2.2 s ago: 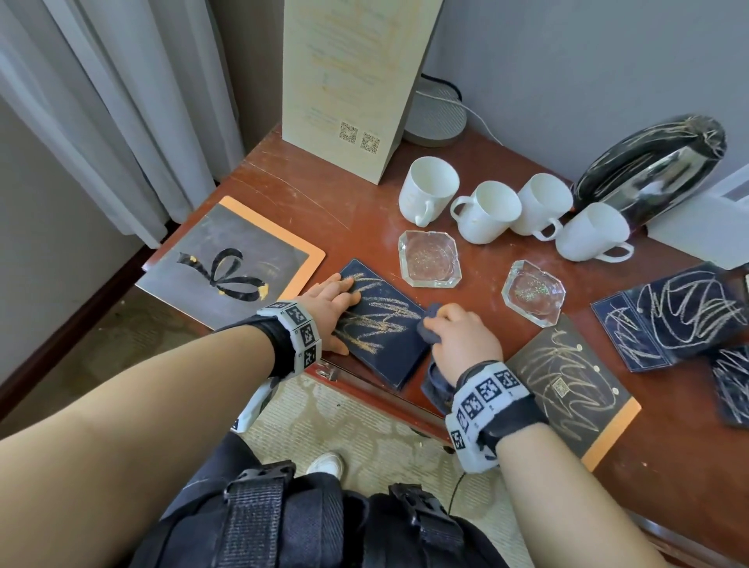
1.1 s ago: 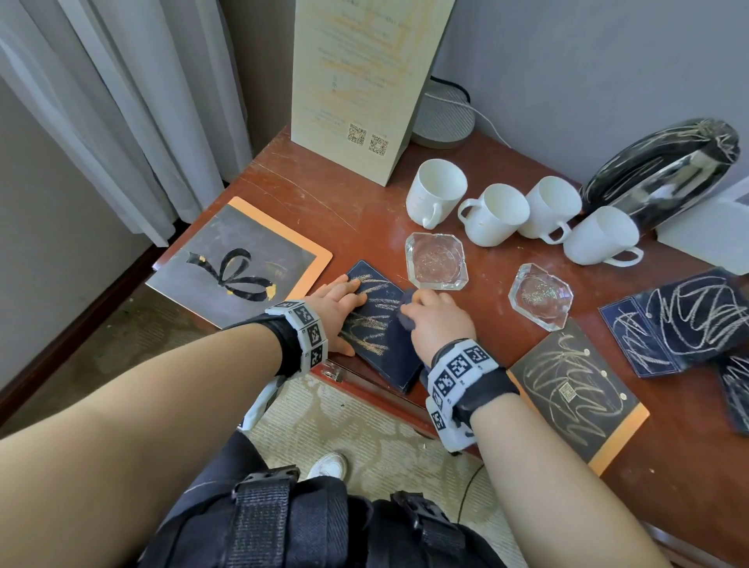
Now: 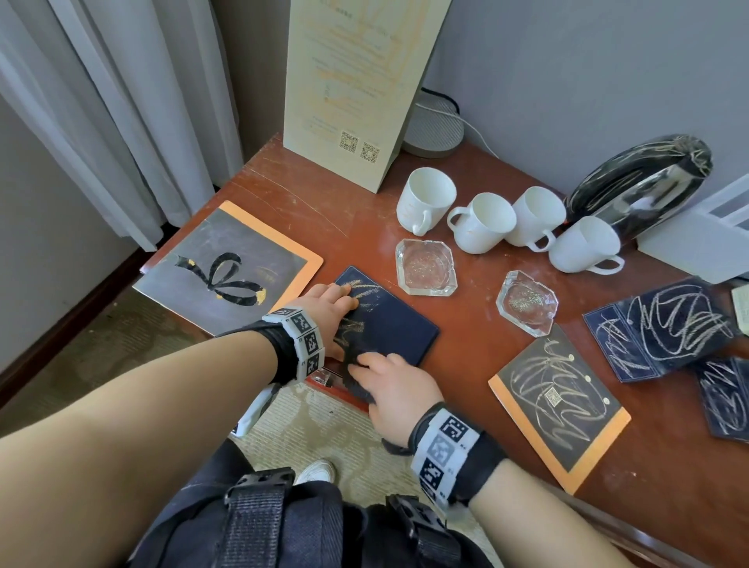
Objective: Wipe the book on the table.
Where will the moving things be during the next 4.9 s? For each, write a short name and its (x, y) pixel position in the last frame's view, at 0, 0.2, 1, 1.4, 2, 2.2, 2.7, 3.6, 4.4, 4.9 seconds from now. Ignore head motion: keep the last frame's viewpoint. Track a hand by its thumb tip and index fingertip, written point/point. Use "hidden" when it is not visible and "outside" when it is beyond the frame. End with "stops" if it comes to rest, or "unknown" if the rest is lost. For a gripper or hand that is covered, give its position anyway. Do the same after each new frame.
dark blue notepad book: (382, 327) (377, 328) (371, 320) (370, 322) stops
dark gray cloth: (363, 386) (405, 341) (357, 354) (348, 347) (356, 327) (336, 324) (372, 331) (379, 318) (331, 317) (321, 341)
left hand: (347, 352)/(358, 292) (338, 349)/(357, 294) (320, 339)/(320, 289) (319, 337)/(316, 286) (315, 337)/(318, 287) (315, 335)/(316, 286) (314, 335)/(333, 299) (311, 333)/(333, 300) (304, 335)/(317, 287) (305, 334)/(318, 287)
right hand: (374, 393)/(345, 359) (421, 350)/(396, 317) (370, 362)/(338, 335) (362, 354)/(326, 333) (363, 313)/(325, 299) (344, 329)/(311, 312) (382, 324)/(351, 315) (393, 328)/(356, 300) (345, 341)/(319, 314) (336, 348)/(301, 344)

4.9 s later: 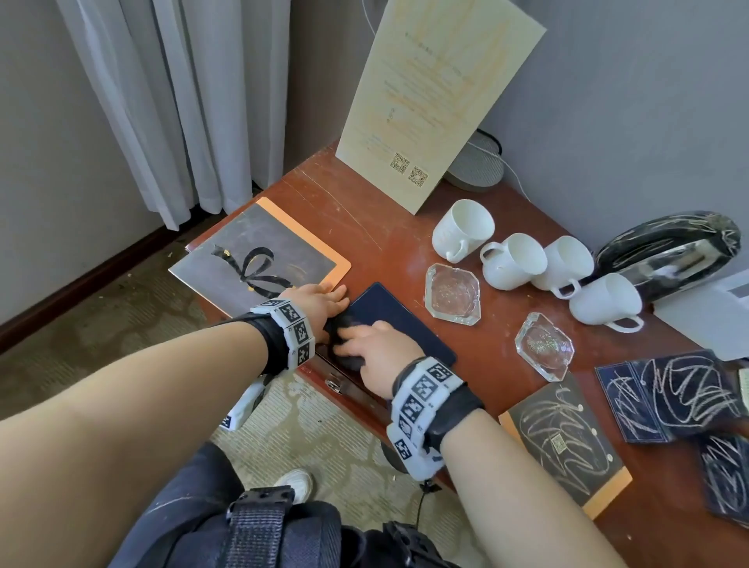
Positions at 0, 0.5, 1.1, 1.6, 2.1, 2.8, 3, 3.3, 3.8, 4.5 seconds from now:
dark blue notepad book: (390, 341) (393, 350) (403, 352) (402, 366) (404, 363) (404, 368) stops
dark gray cloth: (346, 347) (431, 374) (482, 413) (459, 429) (455, 428) (470, 420) (462, 419) (475, 381) (489, 393) (454, 373)
left hand: (329, 338)/(348, 294) (346, 353)/(361, 290) (358, 363)/(378, 300) (380, 357)/(386, 286) (382, 316)/(379, 304) (343, 334)/(355, 334) (357, 347)/(377, 320) (388, 388)/(408, 331) (384, 394)/(404, 337) (387, 394)/(405, 337)
right hand: (361, 357)/(326, 347) (435, 362)/(406, 339) (488, 401)/(480, 368) (463, 410)/(470, 372) (460, 408)/(469, 371) (471, 401)/(476, 361) (466, 399)/(464, 364) (485, 380)/(469, 345) (502, 390)/(478, 358) (469, 379)/(443, 346)

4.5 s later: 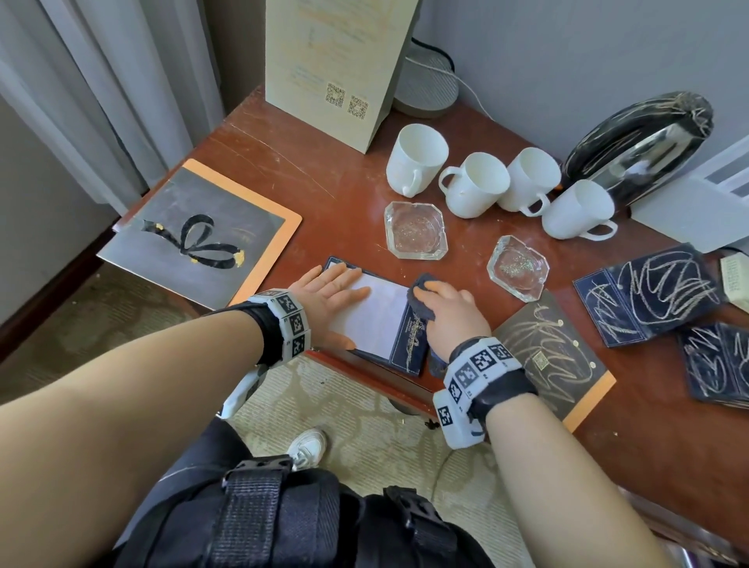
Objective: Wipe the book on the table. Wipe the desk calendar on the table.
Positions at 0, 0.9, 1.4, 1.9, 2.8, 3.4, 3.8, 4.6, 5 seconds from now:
dark blue notepad book: (373, 316) (370, 316) (371, 316) (370, 316) (371, 317) (369, 314) (370, 313) (387, 306) (387, 306)
dark gray cloth: (425, 310) (422, 315) (416, 334) (405, 337) (434, 323) (451, 331) (423, 372) (463, 214) (381, 63)
left hand: (358, 342)/(370, 284) (357, 342)/(369, 284) (357, 343)/(370, 284) (357, 342)/(370, 284) (357, 343)/(370, 285) (356, 349)/(370, 285) (357, 347)/(369, 283) (371, 190)/(375, 169) outside
right hand: (440, 313)/(411, 285) (441, 335)/(406, 302) (433, 351)/(394, 320) (425, 362)/(384, 336) (458, 331)/(416, 303) (467, 332)/(438, 298) (441, 381)/(398, 358) (481, 197)/(484, 140) (392, 34)/outside

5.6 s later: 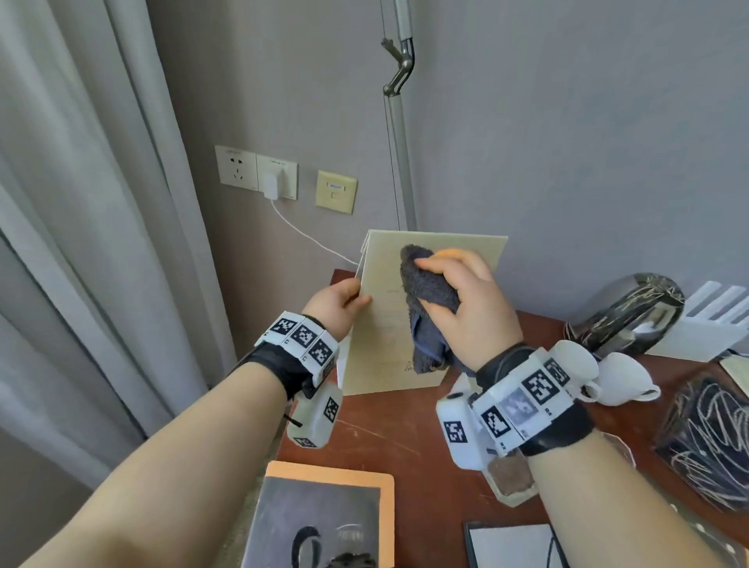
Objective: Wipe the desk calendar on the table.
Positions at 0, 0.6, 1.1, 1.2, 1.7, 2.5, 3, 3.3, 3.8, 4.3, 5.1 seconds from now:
dark gray cloth: (428, 307) (400, 302) (394, 295) (394, 269) (426, 277) (421, 300) (433, 316) (451, 282) (474, 280) (490, 279) (480, 346)
right hand: (425, 299)/(414, 262) (410, 310)/(386, 283) (403, 297)/(382, 274) (403, 276)/(384, 248) (431, 276)/(416, 251) (396, 300)/(412, 277) (425, 303)/(425, 293) (447, 271)/(449, 258) (472, 271)/(476, 261) (491, 259)/(494, 253) (480, 332)/(482, 325)

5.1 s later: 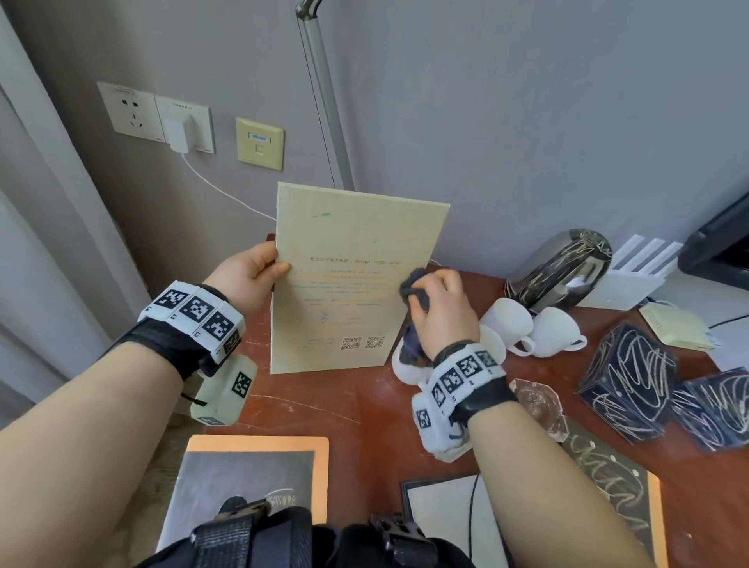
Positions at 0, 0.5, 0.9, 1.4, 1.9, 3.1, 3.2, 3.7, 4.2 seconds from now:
dark gray cloth: (414, 310) (413, 326) (345, 252) (299, 309) (297, 295) (347, 280) (368, 254) (378, 277) (386, 298)
left hand: (281, 263)/(297, 258) (282, 263)/(295, 259) (283, 300)/(293, 292) (280, 298)/(287, 298) (283, 303)/(282, 308) (284, 303)/(288, 302) (284, 303)/(285, 305) (284, 305)/(281, 307) (287, 304)/(292, 302)
right hand: (414, 296)/(417, 289) (410, 313)/(414, 309) (341, 257)/(338, 241) (318, 340)/(308, 327) (310, 320)/(300, 310) (346, 286)/(337, 274) (361, 252)/(356, 238) (369, 275)/(379, 242) (382, 282)/(389, 273)

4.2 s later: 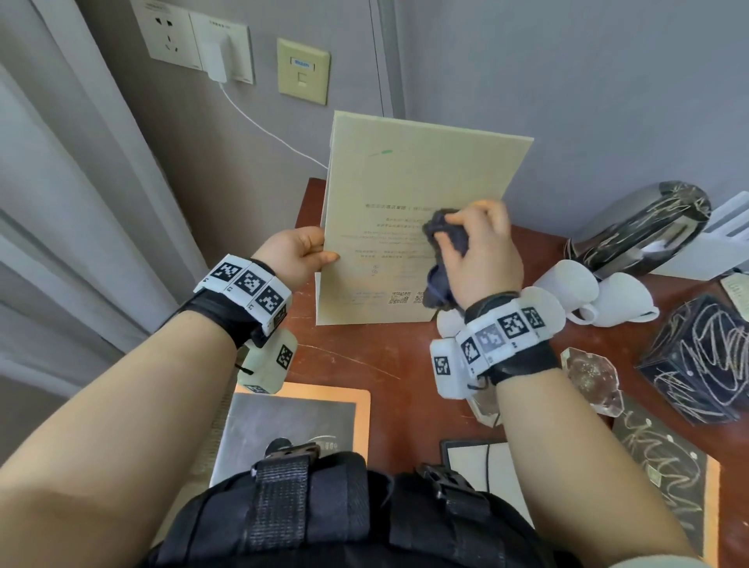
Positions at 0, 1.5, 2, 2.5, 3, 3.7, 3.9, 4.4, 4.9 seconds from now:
dark gray cloth: (442, 253) (413, 267) (474, 200) (418, 226) (428, 177) (399, 246) (434, 154) (437, 143) (409, 179)
cream desk calendar stand: (411, 220) (358, 188) (360, 186) (356, 182) (354, 181) (356, 183) (356, 184) stops
left hand: (333, 255)/(338, 253) (281, 211)/(285, 226) (285, 250)/(283, 247) (285, 245)/(283, 241) (283, 249)/(280, 243) (286, 254)/(282, 242) stops
right hand: (439, 235)/(447, 225) (409, 226)/(415, 219) (476, 160)/(487, 149) (419, 232)/(415, 218) (430, 171)/(426, 160) (399, 260)/(394, 245) (431, 142)/(431, 129) (435, 126)/(436, 113) (410, 182)/(408, 166)

